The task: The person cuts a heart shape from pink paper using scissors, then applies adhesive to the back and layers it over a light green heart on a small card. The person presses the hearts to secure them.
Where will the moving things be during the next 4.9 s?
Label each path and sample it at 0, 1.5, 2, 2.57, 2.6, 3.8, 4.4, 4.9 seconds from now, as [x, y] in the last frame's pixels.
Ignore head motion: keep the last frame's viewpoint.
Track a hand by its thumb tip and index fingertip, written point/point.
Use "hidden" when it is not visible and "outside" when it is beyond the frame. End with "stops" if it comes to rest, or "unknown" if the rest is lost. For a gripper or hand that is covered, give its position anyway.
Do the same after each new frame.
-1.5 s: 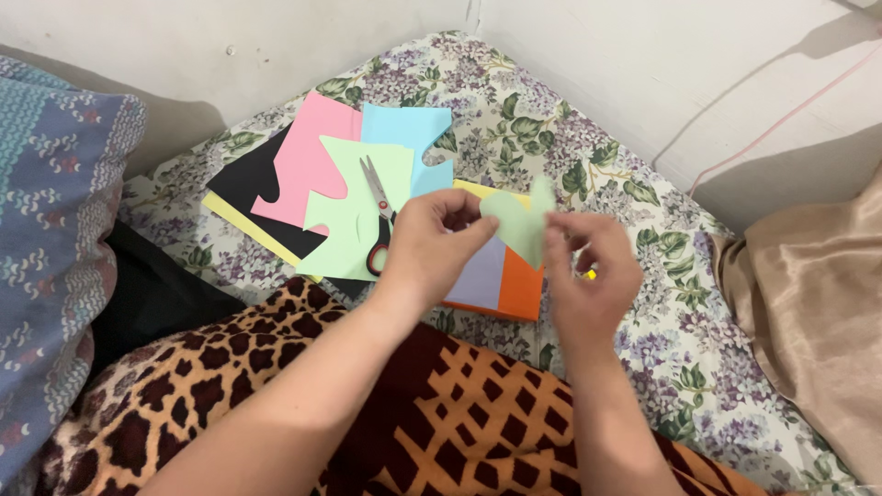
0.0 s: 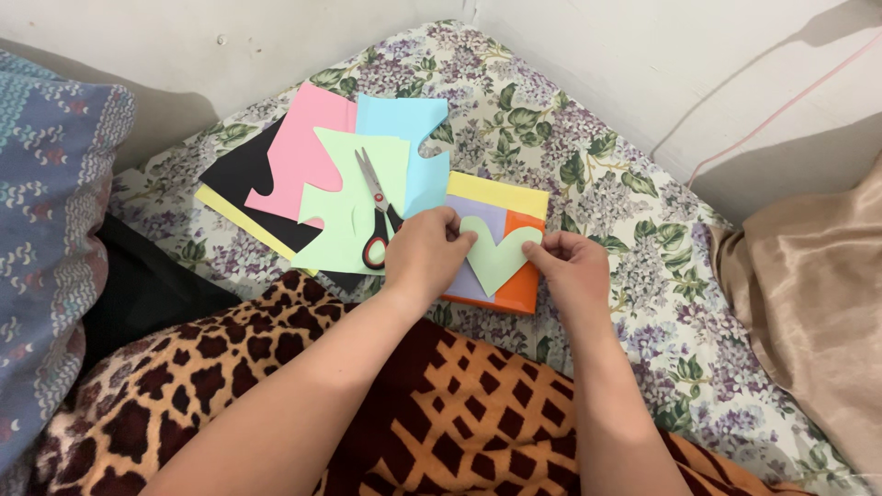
left hand: [473, 235]/[455, 240] [476, 239]/[454, 229] [474, 245]/[464, 206] [480, 280]/[478, 227] [479, 282]/[476, 228] [475, 319]/[476, 276] [476, 272]/[469, 227] [314, 178]/[292, 168]
right hand: [529, 244]/[531, 249] [514, 251]/[537, 258] [518, 250]/[540, 252] [490, 277]/[505, 232] [491, 278]/[505, 233] [488, 328]/[487, 287] [511, 275]/[523, 235] [415, 280]/[410, 252]

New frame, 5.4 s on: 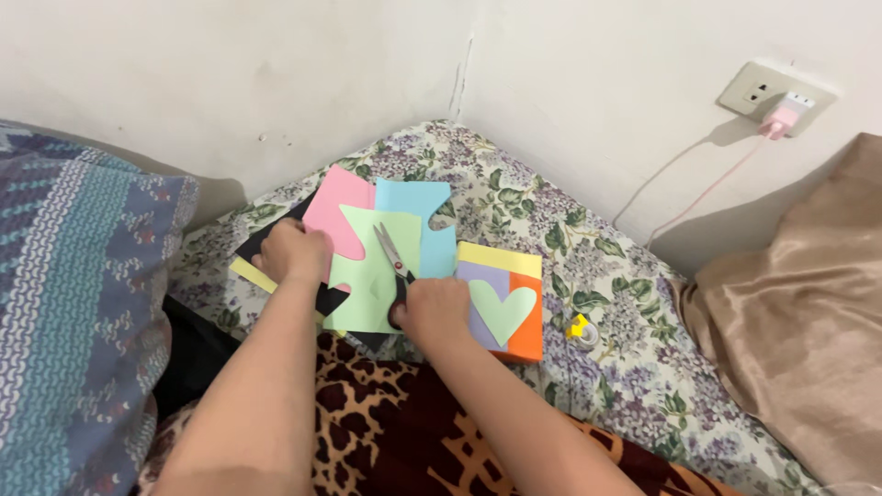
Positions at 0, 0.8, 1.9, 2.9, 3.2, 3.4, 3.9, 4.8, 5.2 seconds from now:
black and red scissors: [400, 270] [570, 269] [569, 342] [504, 330] [503, 333] [503, 337] [504, 333] [506, 327] [508, 327]
folded pink paper sheet: [331, 214] [476, 238] [483, 247] [445, 182] [450, 182] [449, 185] [449, 182] [477, 190] [483, 193]
left hand: [317, 233]/[307, 231] [451, 269]/[458, 268] [432, 284]/[433, 278] [423, 254]/[417, 250] [425, 259]/[420, 255] [424, 260]/[417, 254] [426, 260]/[423, 257] [443, 269]/[441, 260] [448, 274]/[446, 263]
right hand: [404, 306]/[421, 306] [524, 274]/[512, 274] [550, 356]/[565, 343] [501, 386]/[504, 390] [501, 393]/[510, 400] [503, 395]/[509, 401] [504, 391]/[509, 401] [496, 382]/[510, 396] [497, 378]/[501, 388]

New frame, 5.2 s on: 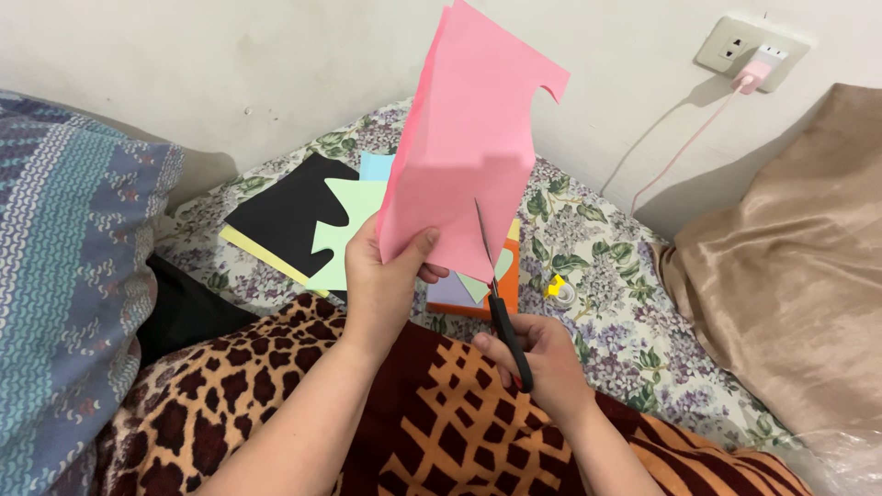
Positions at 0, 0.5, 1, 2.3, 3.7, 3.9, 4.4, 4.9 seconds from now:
black and red scissors: [493, 287] [498, 293] [499, 293] [520, 302] [530, 220] [531, 218] [550, 212] [580, 205]
folded pink paper sheet: [466, 145] [479, 150] [483, 157] [507, 176] [466, 219] [470, 220] [497, 234] [521, 219]
left hand: [432, 228]/[430, 218] [441, 236]/[441, 224] [451, 240]/[451, 237] [489, 264]/[478, 241] [458, 229]/[456, 222] [461, 234]/[462, 226] [483, 256]/[480, 245] [425, 197]/[438, 186]
right hand: [480, 335]/[486, 347] [481, 332]/[486, 348] [474, 326]/[477, 340] [491, 312]/[490, 325] [507, 324]/[500, 337] [505, 326]/[502, 338] [510, 309]/[509, 331] [536, 305]/[531, 323]

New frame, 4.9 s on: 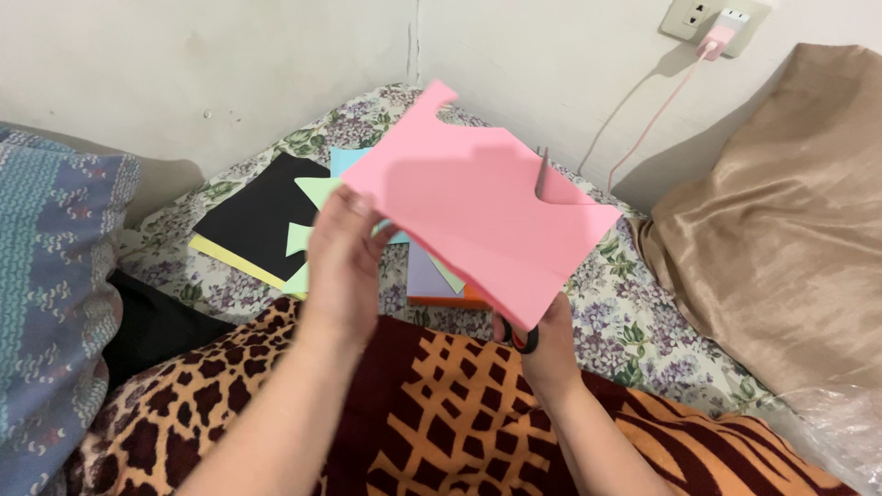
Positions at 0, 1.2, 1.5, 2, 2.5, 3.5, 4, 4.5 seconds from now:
black and red scissors: [539, 187] [530, 305] [529, 309] [516, 333] [473, 337] [563, 253] [565, 240] [565, 240]
folded pink paper sheet: [475, 207] [519, 230] [538, 233] [524, 243] [454, 275] [313, 200] stops
small pink paper heart: hidden hidden hidden hidden hidden [477, 228] [506, 244] [501, 251]
left hand: [372, 191]/[389, 180] [422, 243]/[423, 242] [450, 270]/[450, 267] [459, 294]/[461, 276] [421, 294]/[418, 271] [467, 245]/[465, 209] [484, 243]/[485, 240] [494, 247]/[503, 227]
right hand: [503, 293]/[499, 311] [499, 284]/[498, 307] [502, 284]/[494, 309] [494, 298]/[493, 287] [449, 312]/[450, 326] [560, 283]/[573, 270] [533, 246]/[519, 239] [522, 260]/[515, 255]

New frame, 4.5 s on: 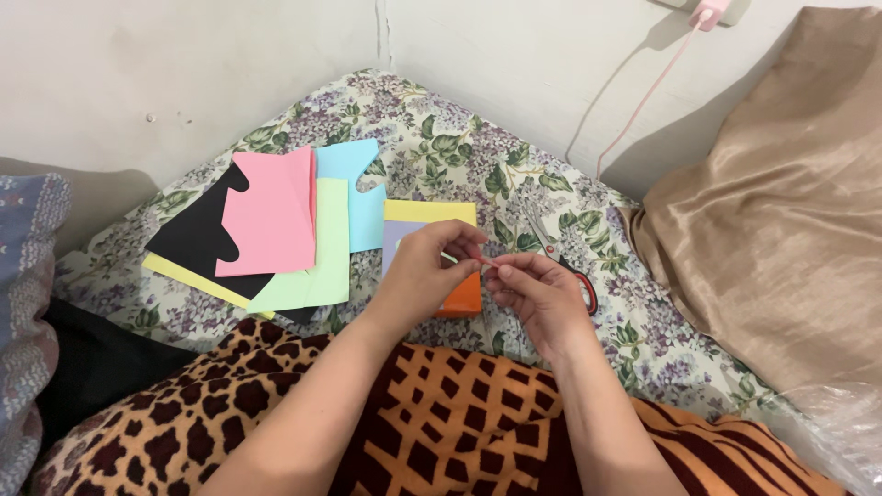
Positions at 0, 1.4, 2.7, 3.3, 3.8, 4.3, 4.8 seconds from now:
small pink paper heart: [484, 262] [489, 258] [450, 259] [438, 274] stops
small yellow tape dispenser: hidden hidden [529, 273] [487, 284] [491, 289] [463, 311] [477, 307]
left hand: [474, 260]/[483, 237] [482, 265]/[478, 263] [451, 264]/[453, 252] [479, 299]/[477, 274] [466, 286]/[472, 273] [437, 295]/[429, 297] [404, 292]/[400, 297]
right hand: [507, 269]/[501, 262] [495, 271]/[492, 271] [522, 295]/[536, 261] [492, 307]/[484, 261] [478, 305]/[477, 265] [461, 325]/[466, 289] [475, 326]/[475, 290]

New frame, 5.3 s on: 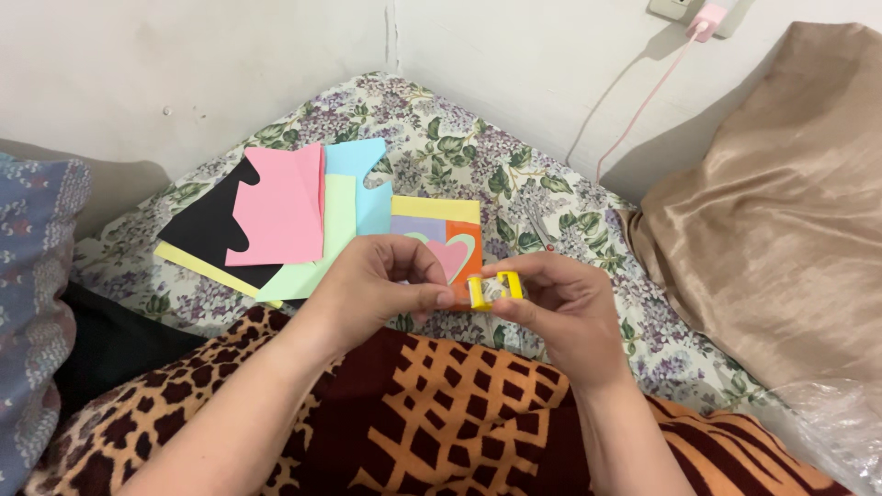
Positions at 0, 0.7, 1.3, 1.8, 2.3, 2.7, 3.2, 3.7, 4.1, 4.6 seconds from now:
small yellow tape dispenser: [495, 289] [532, 276] [507, 294] hidden hidden hidden hidden hidden hidden hidden
piece of clear tape: [459, 295] [431, 266] [457, 286] [472, 279] [470, 274] [468, 278] [459, 274] [450, 270] stops
left hand: [449, 296]/[438, 288] [424, 266]/[424, 260] [437, 285]/[442, 284] [447, 277]/[451, 279] [457, 279]/[451, 285] [456, 286]/[455, 287] [446, 273]/[439, 280] [438, 270]/[431, 277] stops
right hand: [496, 306]/[491, 274] [520, 282]/[537, 256] [471, 283]/[474, 282] [494, 269]/[496, 267] [489, 268]/[479, 269] [489, 267]/[472, 271] [489, 273]/[470, 272] [488, 277]/[466, 258] [480, 284]/[465, 264] [468, 289]/[454, 265]

